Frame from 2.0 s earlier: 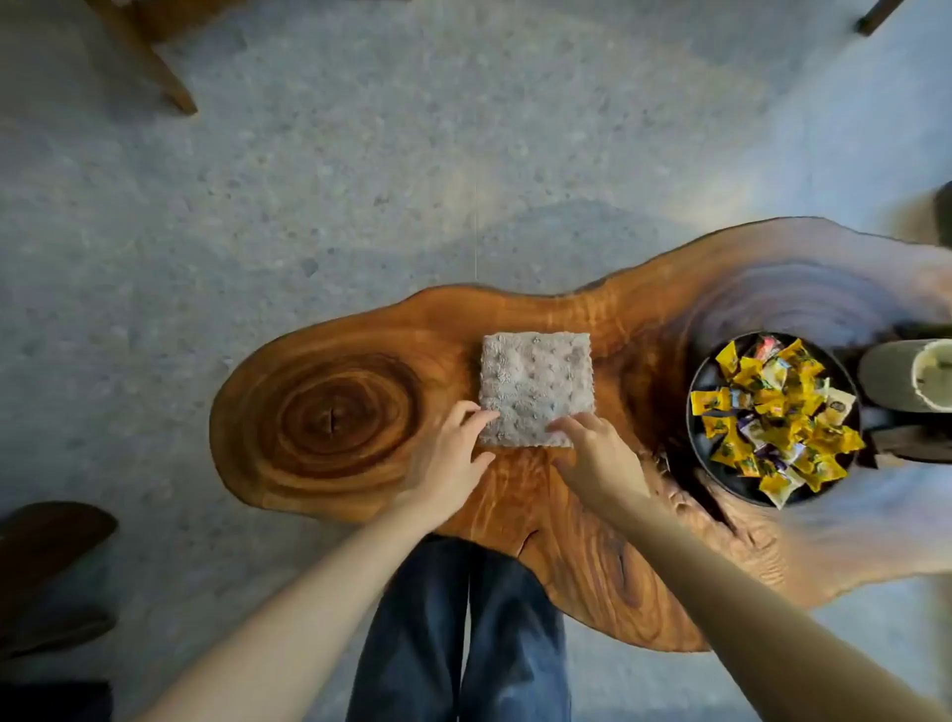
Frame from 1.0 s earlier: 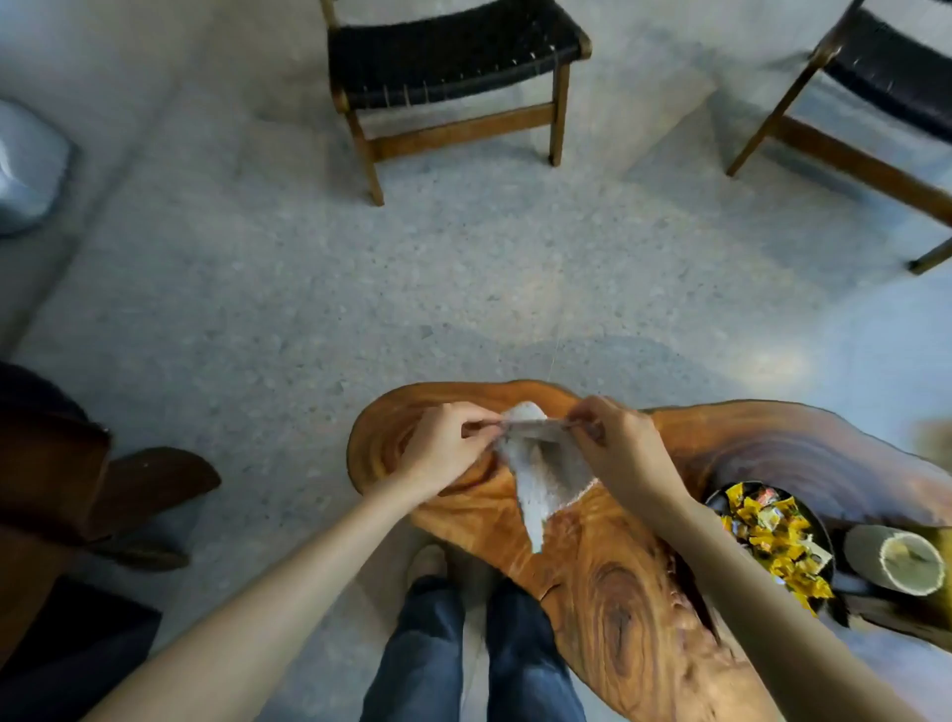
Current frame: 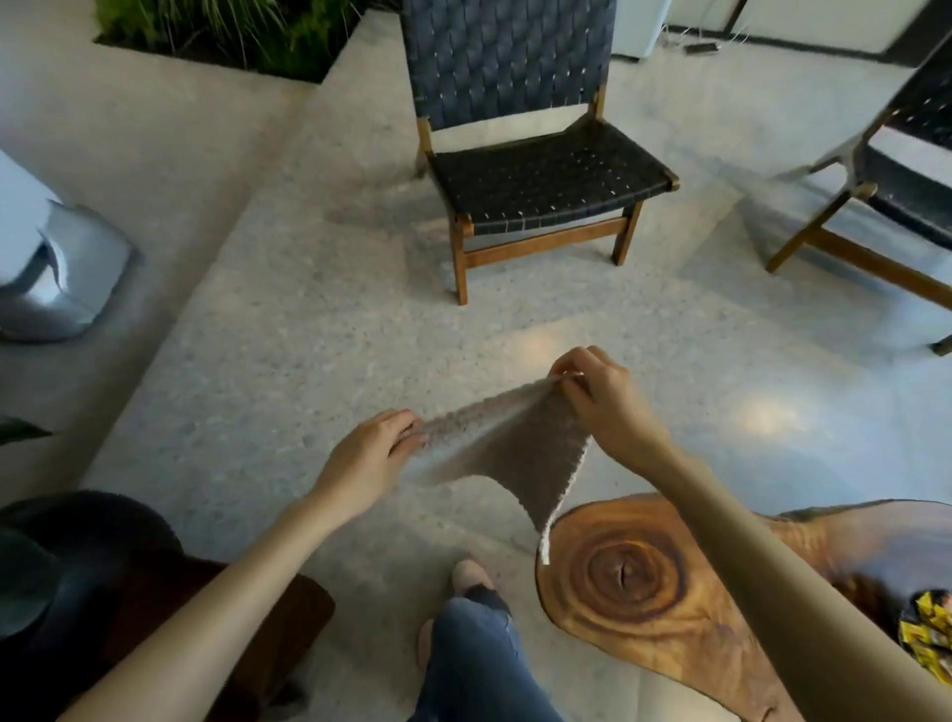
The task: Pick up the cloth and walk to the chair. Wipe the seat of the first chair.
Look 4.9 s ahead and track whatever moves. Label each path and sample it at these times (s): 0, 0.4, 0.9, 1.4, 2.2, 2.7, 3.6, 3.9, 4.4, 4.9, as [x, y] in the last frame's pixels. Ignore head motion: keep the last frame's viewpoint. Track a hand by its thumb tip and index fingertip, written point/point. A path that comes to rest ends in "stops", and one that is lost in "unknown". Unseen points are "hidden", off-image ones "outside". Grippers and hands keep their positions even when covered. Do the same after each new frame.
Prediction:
light grey textured cloth: [513, 447] [489, 290] [502, 128] [514, 60] [518, 171] [510, 208] [515, 205] [503, 199] [484, 198] [478, 204]
left hand: [424, 433]/[415, 441] [422, 267]/[418, 274] [447, 101]/[446, 110] [469, 46]/[470, 51] [479, 179]/[477, 183] [479, 183]/[476, 188] [479, 182]/[472, 181] [471, 184]/[467, 180] [441, 191]/[443, 180] [445, 199]/[443, 186]
right hand: [567, 375]/[552, 374] [567, 255]/[560, 257] [565, 101]/[560, 103] [568, 45]/[565, 48] [563, 170]/[559, 172] [542, 186]/[543, 187] [548, 192]/[561, 198] [526, 164]/[533, 160] [476, 172]/[473, 171] [468, 212]/[460, 196]

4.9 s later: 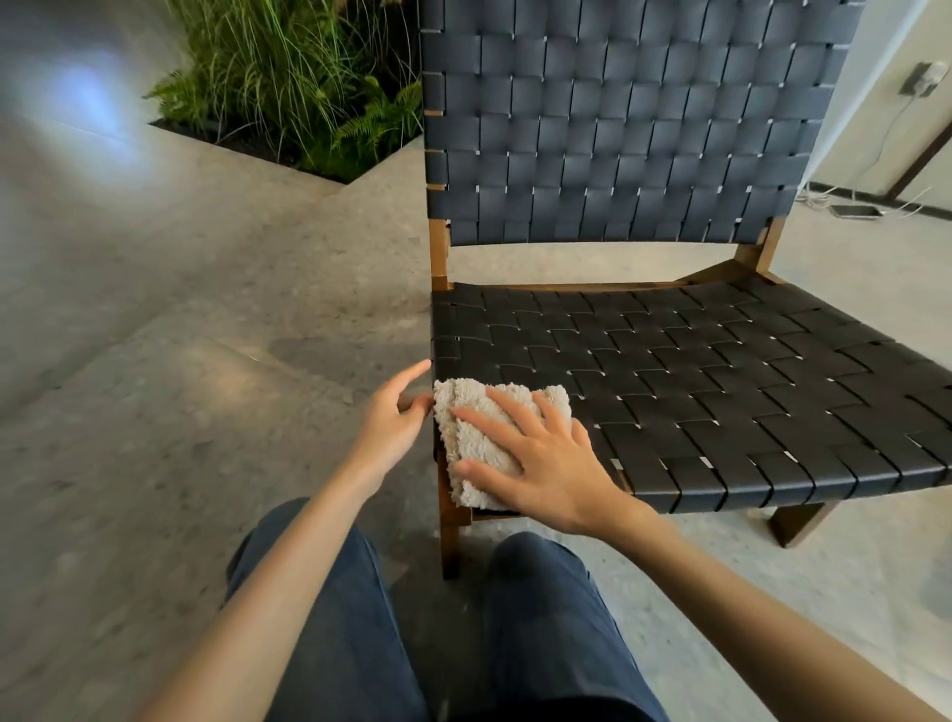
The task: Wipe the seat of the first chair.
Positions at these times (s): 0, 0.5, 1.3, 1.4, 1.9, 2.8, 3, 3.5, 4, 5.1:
light grey textured cloth: [503, 439] [485, 373] [464, 289] [466, 289] [481, 329] [552, 404] [544, 374] [510, 304] [514, 298] [632, 438]
left hand: [427, 390]/[431, 357] [420, 359]/[419, 329] [442, 313]/[427, 306] [442, 311]/[428, 305] [438, 313]/[428, 306] [472, 342]/[472, 324] [468, 341]/[468, 319] [479, 321]/[469, 299] [484, 323]/[478, 300] [546, 364]/[531, 338]
right hand: [465, 462]/[456, 401] [450, 362]/[452, 334] [445, 276]/[446, 266] [454, 273]/[456, 266] [479, 328]/[470, 305] [524, 405]/[526, 361] [515, 369]/[516, 335] [489, 294]/[491, 279] [497, 283]/[506, 279] [626, 436]/[608, 402]

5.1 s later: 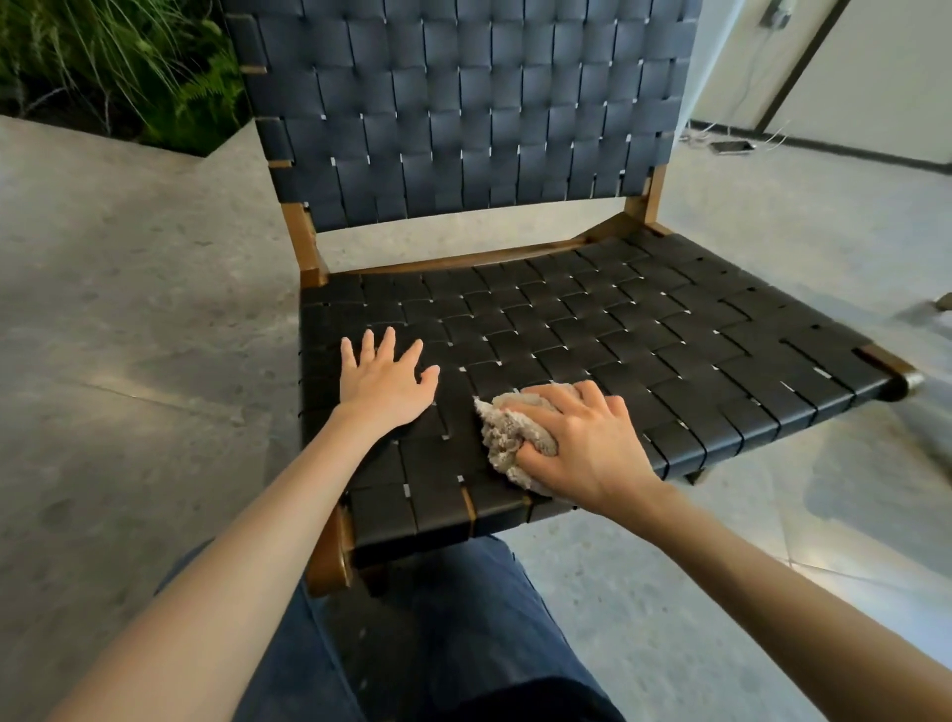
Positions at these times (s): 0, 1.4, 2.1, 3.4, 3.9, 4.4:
light grey textured cloth: [528, 438] [492, 294] [617, 440] [514, 266] [564, 343] [676, 407]
left hand: [435, 363]/[417, 333] [440, 315]/[432, 288] [518, 367]/[513, 339] [499, 303]/[484, 279] [507, 323]/[498, 297] [551, 354]/[543, 327]
right hand: [520, 439]/[502, 399] [473, 286]/[472, 269] [612, 438]/[594, 414] [494, 254]/[499, 250] [547, 338]/[539, 317] [663, 404]/[656, 381]

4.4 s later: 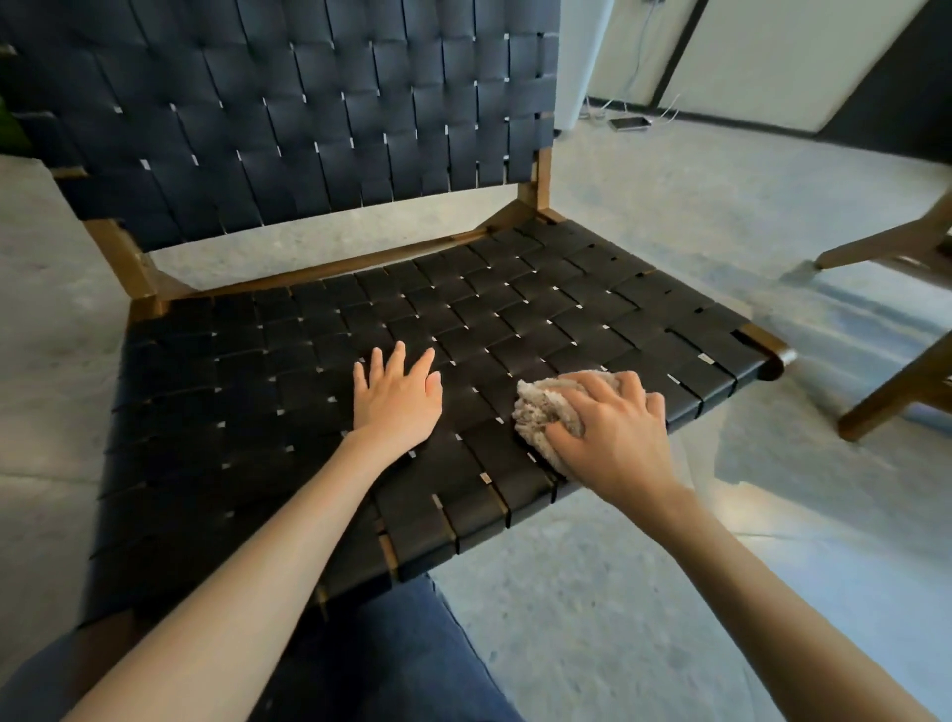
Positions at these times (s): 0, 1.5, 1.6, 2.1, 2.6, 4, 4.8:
light grey textured cloth: [565, 417] [491, 274] [509, 297] [636, 371] [594, 318] [593, 265] [614, 389]
left hand: [434, 371]/[426, 340] [441, 316]/[433, 287] [440, 315]/[431, 286] [499, 350]/[486, 319] [513, 332]/[501, 302] [511, 316]/[500, 287] [493, 394]/[496, 363]
right hand: [550, 416]/[545, 390] [470, 271]/[475, 253] [488, 290]/[489, 271] [621, 362]/[624, 341] [564, 313]/[566, 286] [586, 266]/[599, 252] [615, 392]/[602, 365]

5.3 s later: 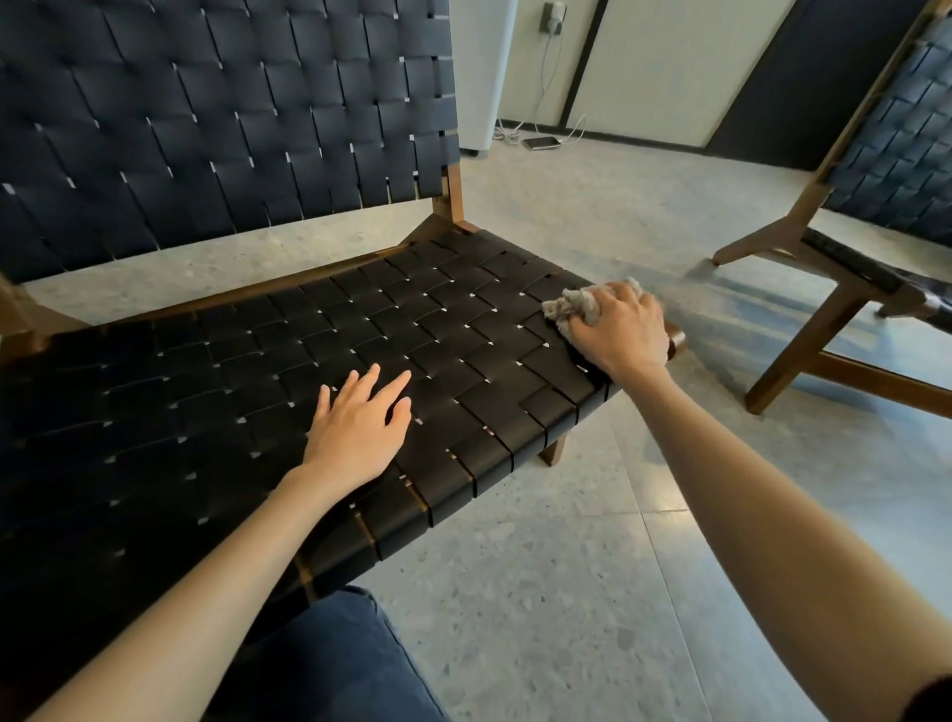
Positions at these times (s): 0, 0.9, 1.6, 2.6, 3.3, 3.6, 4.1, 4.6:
light grey textured cloth: [598, 313] [519, 335] [547, 289] [526, 270] [462, 278] [476, 250] [368, 283] [303, 300]
left hand: [403, 397]/[403, 364] [390, 381]/[381, 348] [375, 360]/[361, 330] [352, 333]/[345, 302] [352, 332]/[337, 301] [354, 323]/[344, 293] [320, 328]/[316, 303] [109, 382]/[101, 354]
right hand: [572, 314]/[585, 294] [485, 333]/[480, 329] [519, 283]/[529, 267] [496, 254]/[508, 246] [429, 276]/[432, 255] [452, 243]/[460, 225] [336, 276]/[333, 276] [267, 311]/[277, 279]

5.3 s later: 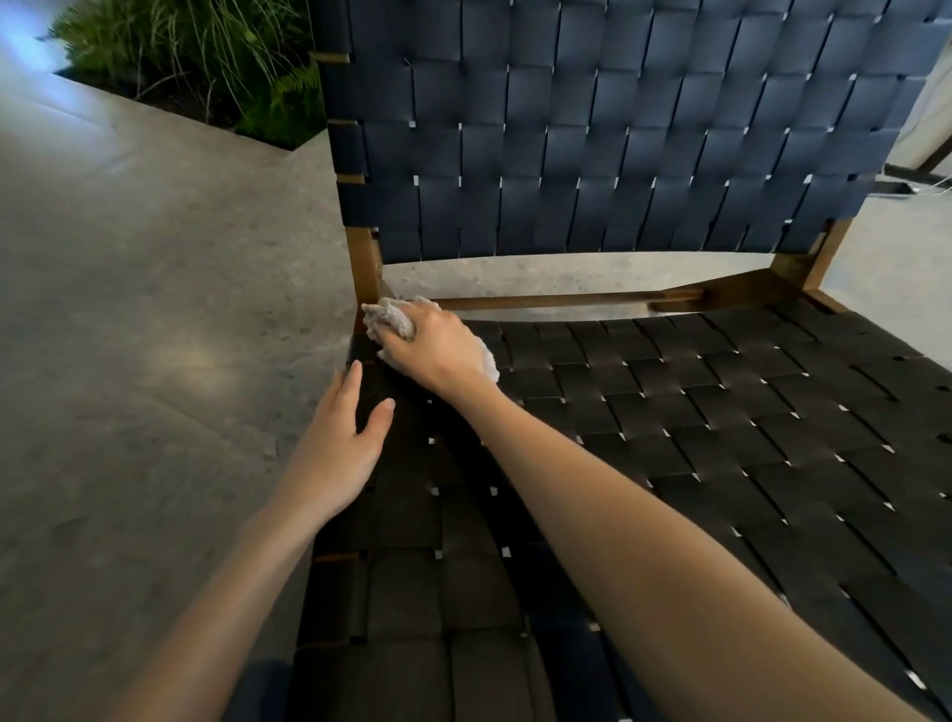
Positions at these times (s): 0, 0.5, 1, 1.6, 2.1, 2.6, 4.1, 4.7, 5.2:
light grey textured cloth: [424, 339] [641, 370] [394, 375] [658, 420] [397, 447] [704, 473] [400, 630] [764, 631] outside
left hand: [392, 394]/[356, 351] [387, 393]/[355, 352] [376, 440]/[343, 389] [394, 465]/[361, 409] [375, 517]/[329, 449] [399, 531]/[383, 459] [326, 672]/[334, 571] [345, 677]/[296, 574] [331, 685]/[300, 577]
right hand: [379, 323]/[388, 303] [607, 357]/[627, 326] [341, 361]/[347, 330] [619, 403]/[634, 366] [344, 444]/[353, 387] [653, 458]/[667, 416] [323, 634]/[335, 541] [690, 601]/[695, 539] outside/[431, 664]

